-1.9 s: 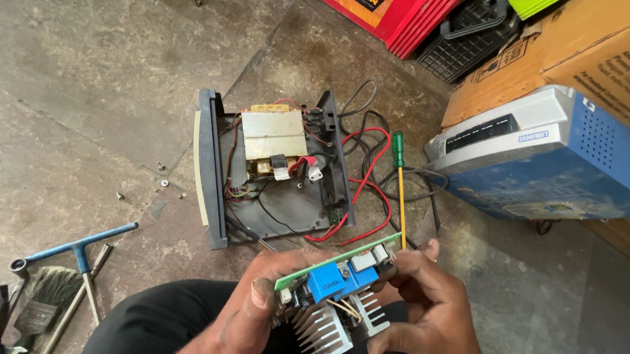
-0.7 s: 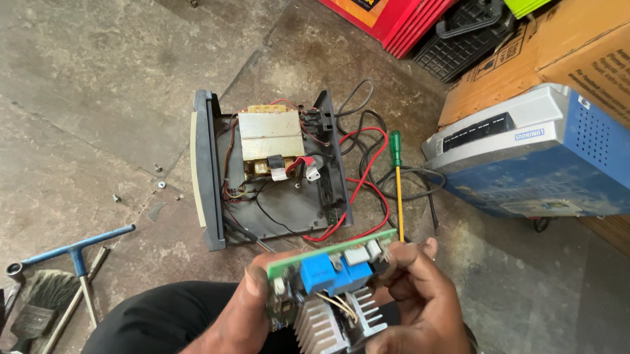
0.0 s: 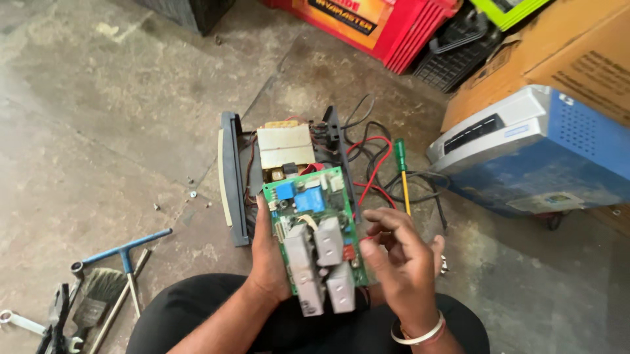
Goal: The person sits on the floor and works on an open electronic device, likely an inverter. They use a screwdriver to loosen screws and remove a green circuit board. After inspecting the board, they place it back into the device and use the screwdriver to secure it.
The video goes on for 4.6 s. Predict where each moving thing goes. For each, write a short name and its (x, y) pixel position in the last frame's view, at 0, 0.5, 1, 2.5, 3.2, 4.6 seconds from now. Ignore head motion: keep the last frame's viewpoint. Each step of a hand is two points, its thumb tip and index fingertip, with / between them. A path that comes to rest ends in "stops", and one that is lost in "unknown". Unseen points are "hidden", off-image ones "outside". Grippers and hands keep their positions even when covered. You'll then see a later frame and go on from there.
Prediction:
green circuit board with heat sinks: (315, 239) (299, 270) (283, 282) (320, 213) (391, 175) (286, 219)
left hand: (258, 198)/(321, 194) (266, 204)/(313, 210) (242, 219)/(280, 225) (287, 194)/(321, 196) (296, 242)/(306, 220) (256, 179)/(252, 172)
right hand: (361, 248)/(362, 219) (348, 268)/(357, 253) (357, 271)/(368, 259) (329, 241)/(365, 187) (407, 186)/(401, 173) (293, 229)/(279, 191)

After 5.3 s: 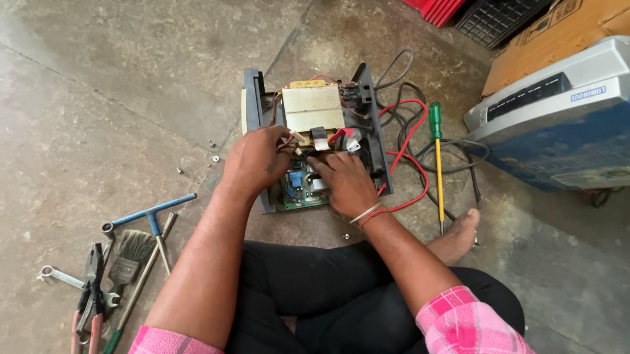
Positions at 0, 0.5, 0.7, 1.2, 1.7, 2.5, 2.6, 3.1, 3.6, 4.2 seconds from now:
small metal screw: (179, 170) (179, 170) (179, 170) (179, 170) (179, 170) (179, 170) (179, 170) (177, 170) (192, 139) hidden
multicolored wire bundle with connector: (291, 142) (297, 153) (296, 153) (303, 171) (311, 195) (311, 197) (311, 197) (311, 197) (311, 197) hidden
left hand: (288, 151)/(286, 139) (292, 171)/(294, 151) (292, 170)/(293, 151) (297, 192)/(302, 170) (316, 216)/(297, 199) (241, 143)/(238, 139) (207, 144)/(201, 140) (177, 171)/(171, 163) (192, 140)/(186, 137) (352, 165)/(349, 156)
right hand: (332, 183)/(310, 156) (329, 188)/(317, 160) (331, 187)/(317, 162) (335, 186)/(319, 160) (345, 182)/(324, 161) (340, 200)/(334, 168) (360, 205)/(356, 170) (415, 178)/(417, 150) (427, 163)/(430, 140) (426, 161)/(438, 155)

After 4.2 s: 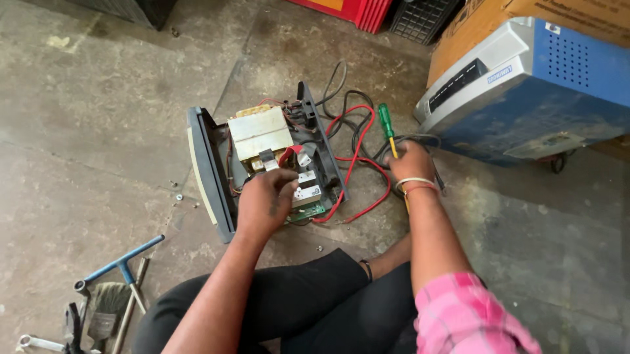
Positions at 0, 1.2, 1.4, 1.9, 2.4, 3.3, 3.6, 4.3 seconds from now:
green and yellow screwdriver: (396, 155) (420, 88) (417, 86) (379, 88) (342, 150) (327, 196) (322, 196) (320, 199)
left hand: (298, 186)/(296, 177) (289, 175)/(288, 171) (289, 177)/(289, 174) stops
right hand: (382, 162)/(393, 153) (374, 129)/(375, 121) (372, 130)/(373, 121) (361, 131)/(355, 124) (332, 154)/(324, 159) (314, 198)/(314, 201) (308, 199)/(306, 198) (307, 200)/(304, 199)

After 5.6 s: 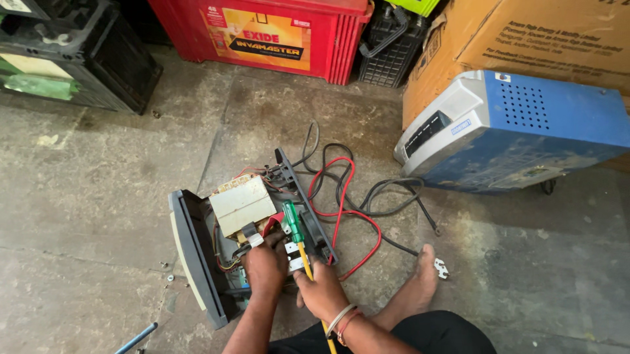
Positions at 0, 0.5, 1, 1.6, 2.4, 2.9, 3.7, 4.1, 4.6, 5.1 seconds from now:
green and yellow screwdriver: (309, 272) (307, 272) (300, 274) (293, 275) (310, 272) (309, 261) (312, 266) stops
left hand: (282, 241)/(281, 236) (282, 241)/(281, 235) (279, 245)/(277, 235) (280, 246)/(280, 242) (281, 248)/(284, 243) (283, 248)/(286, 242) (282, 253)/(283, 247) (280, 255)/(283, 245) stops
right hand: (296, 272)/(295, 267) (295, 274)/(295, 265) (292, 277)/(297, 255) (293, 285)/(307, 257) (298, 274)/(299, 263) (296, 260)/(302, 258) (300, 271)/(302, 260) (301, 273)/(307, 262) stops

